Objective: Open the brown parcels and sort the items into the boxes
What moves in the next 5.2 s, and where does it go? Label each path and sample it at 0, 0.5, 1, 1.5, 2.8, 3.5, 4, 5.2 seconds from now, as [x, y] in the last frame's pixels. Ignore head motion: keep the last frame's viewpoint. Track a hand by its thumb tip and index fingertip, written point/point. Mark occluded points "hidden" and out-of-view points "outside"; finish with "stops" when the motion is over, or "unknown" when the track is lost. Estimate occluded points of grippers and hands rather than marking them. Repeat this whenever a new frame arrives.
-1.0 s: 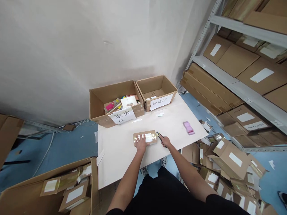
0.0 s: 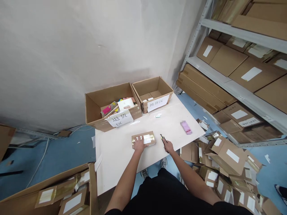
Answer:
small brown parcel with white label: [143, 140] [149, 140] [138, 144] [135, 146] [133, 147] [135, 143] [136, 139] [136, 140]
black and yellow utility knife: [164, 142] [159, 143] [154, 144] [146, 147] [138, 146] [147, 135] [155, 144] [155, 147]
left hand: [147, 143]/[143, 136] [147, 147]/[146, 141] [135, 151]/[132, 147] [130, 149]/[128, 146] [134, 152]/[129, 140] [136, 148]/[128, 141] [138, 144]/[137, 137] [137, 145]/[137, 138]

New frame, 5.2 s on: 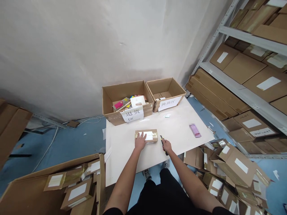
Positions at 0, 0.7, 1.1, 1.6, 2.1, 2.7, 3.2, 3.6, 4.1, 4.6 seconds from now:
small brown parcel with white label: [147, 136] [147, 136] [150, 135] [157, 135] [161, 136] stops
black and yellow utility knife: [164, 145] [164, 147] [159, 130] [164, 139] [176, 134] [175, 136] [175, 140] [176, 143] [183, 144] [178, 133]
left hand: [147, 141]/[147, 134] [146, 137]/[145, 132] [145, 140]/[143, 137] [153, 141]/[155, 129] [161, 142]/[153, 135] [160, 143]/[156, 136] [160, 144]/[156, 136] [160, 143]/[156, 136] [158, 139]/[154, 131] [157, 137]/[151, 134]
right hand: [163, 139]/[162, 144] [162, 140]/[162, 145] [154, 131]/[158, 132] [161, 142]/[164, 141] [170, 128]/[172, 133] [169, 133]/[171, 137] [170, 136]/[171, 141] [171, 139]/[173, 143] [181, 140]/[181, 142] [176, 134]/[177, 130]

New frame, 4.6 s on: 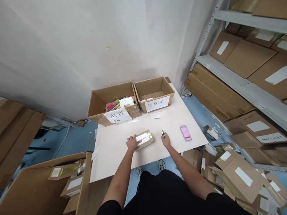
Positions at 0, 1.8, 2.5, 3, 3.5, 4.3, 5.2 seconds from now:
small brown parcel with white label: [143, 140] [134, 142] [136, 142] [136, 142] [136, 142] [123, 139] [108, 144]
small blue cartoon-printed packet: hidden [131, 143] [131, 143] [131, 143] [138, 142] [130, 140] [137, 139]
left hand: [140, 140]/[136, 136] [125, 144]/[127, 137] [135, 160]/[136, 151] [134, 157]/[133, 156] [134, 157]/[133, 156] [120, 154]/[120, 152] [121, 167]/[126, 162]
right hand: [161, 137]/[165, 133] [142, 141]/[147, 134] [142, 137]/[141, 127] [136, 142]/[133, 136] [138, 150]/[137, 137] [135, 135]/[133, 135] [134, 151]/[132, 143]

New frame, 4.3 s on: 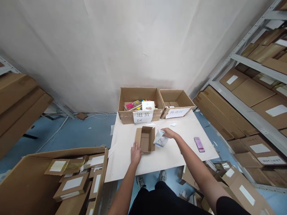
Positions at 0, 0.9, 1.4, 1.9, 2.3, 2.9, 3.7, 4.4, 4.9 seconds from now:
small brown parcel with white label: [145, 139] [133, 141] stops
small blue cartoon-printed packet: [160, 140] [154, 142] [157, 143] [157, 143] [164, 139] [186, 123] [195, 125] [185, 121] [164, 109]
translucent plastic wrap: [161, 138] [151, 139] [171, 146] [174, 145] stops
left hand: [141, 153]/[141, 152] [146, 166]/[152, 161] [153, 154]/[153, 149] [154, 148]/[153, 147] [163, 143]/[162, 142] [182, 130]/[175, 122] [196, 129]/[187, 120] [188, 127]/[181, 120] [161, 113]/[157, 108]
right hand: [162, 136]/[160, 136] [151, 153]/[147, 145] [169, 156]/[171, 149] [162, 155]/[157, 146] [166, 143]/[166, 139] [193, 126]/[185, 120] [201, 128]/[192, 122] [188, 128]/[184, 122] [169, 113]/[167, 110]

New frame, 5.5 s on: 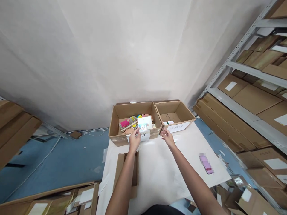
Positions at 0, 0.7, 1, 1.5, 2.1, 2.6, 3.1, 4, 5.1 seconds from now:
small brown parcel with white label: [126, 173] [126, 173] [126, 173] [126, 173] [126, 173] [128, 175] [134, 174] [185, 157] outside
translucent plastic wrap: [174, 168] [171, 165] [166, 171] [161, 171] [155, 168] [139, 158] [135, 172] [177, 157] outside
left hand: [140, 133]/[140, 128] [166, 179]/[165, 174] [159, 189]/[155, 178] [162, 200]/[158, 186] [172, 186]/[174, 174] [130, 190]/[131, 181] [130, 199]/[131, 194] [190, 183]/[192, 183] [280, 199]/outside

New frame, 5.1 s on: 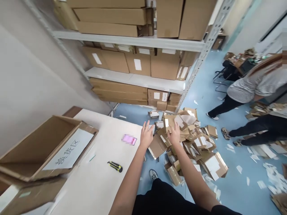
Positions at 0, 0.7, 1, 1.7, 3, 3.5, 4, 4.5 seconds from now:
left hand: [151, 132]/[154, 125] outside/[57, 212] outside unknown
right hand: [170, 131]/[168, 124] [87, 191]/[74, 186] outside unknown

